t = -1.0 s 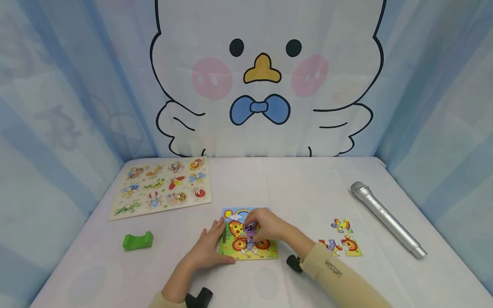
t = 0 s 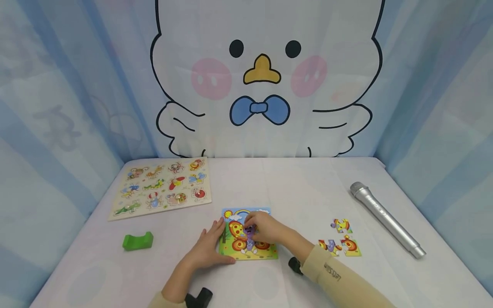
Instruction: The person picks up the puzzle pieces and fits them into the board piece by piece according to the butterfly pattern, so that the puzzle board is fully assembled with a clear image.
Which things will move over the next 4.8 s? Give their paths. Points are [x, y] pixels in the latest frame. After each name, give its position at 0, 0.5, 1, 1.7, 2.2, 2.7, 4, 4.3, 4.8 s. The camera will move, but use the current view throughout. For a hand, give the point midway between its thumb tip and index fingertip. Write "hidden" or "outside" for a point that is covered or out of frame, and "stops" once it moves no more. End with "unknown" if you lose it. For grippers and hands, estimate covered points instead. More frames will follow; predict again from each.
yellow spotted wing puzzle piece: [341, 225] [341, 225] [341, 225] [341, 225] [341, 225] [341, 225] [327, 219] [311, 220] [283, 222]
right hand: [249, 232] [248, 232] [261, 225] [308, 222] [335, 221] [344, 225] [329, 220] [313, 221] [286, 224]

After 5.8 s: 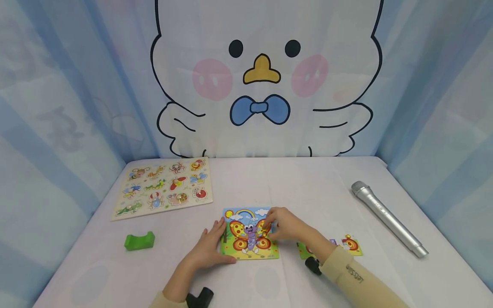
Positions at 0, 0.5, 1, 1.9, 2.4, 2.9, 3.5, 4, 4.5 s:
green corner puzzle piece: [304, 251] [304, 251] [304, 251] [304, 251] [304, 251] [307, 248] [305, 245] [292, 239] [263, 238]
right hand: [267, 232] [265, 234] [265, 233] [278, 232] [296, 239] [306, 246] [305, 244] [293, 238] [263, 237]

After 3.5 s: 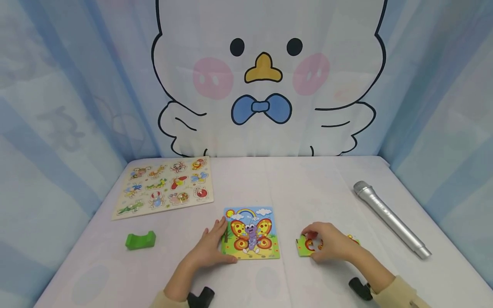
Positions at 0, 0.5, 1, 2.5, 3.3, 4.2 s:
green corner puzzle piece: [306, 246] [294, 240] [264, 238] [240, 241] stops
right hand: [306, 244] [295, 238] [264, 237] [237, 240] [246, 237] [284, 229]

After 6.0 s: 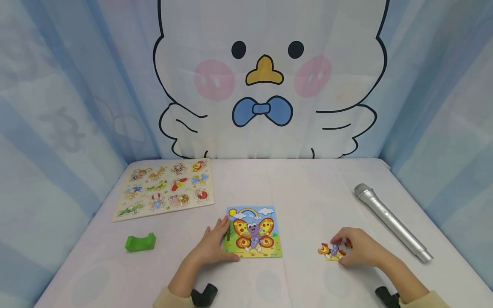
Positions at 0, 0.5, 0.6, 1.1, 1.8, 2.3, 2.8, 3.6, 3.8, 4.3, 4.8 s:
butterfly lower body puzzle piece: [331, 252] [324, 248] [318, 247] [295, 243] [263, 241] [253, 243] stops
right hand: [334, 252] [328, 248] [322, 246] [298, 243] [267, 241] [258, 243] [257, 245] [253, 245] [252, 245] [253, 244] [260, 240]

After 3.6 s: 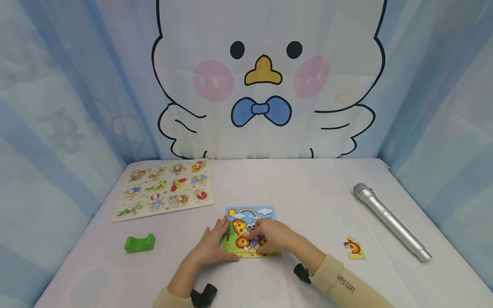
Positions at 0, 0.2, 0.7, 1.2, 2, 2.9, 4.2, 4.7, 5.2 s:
orange wing corner puzzle piece: [354, 249] [354, 249] [354, 249] [354, 249] hidden [354, 249] [343, 248] [313, 243] [283, 238]
right hand: [253, 245] [252, 245] [252, 244] [259, 240] [309, 238] [352, 248] [341, 248] [312, 242] [283, 237]

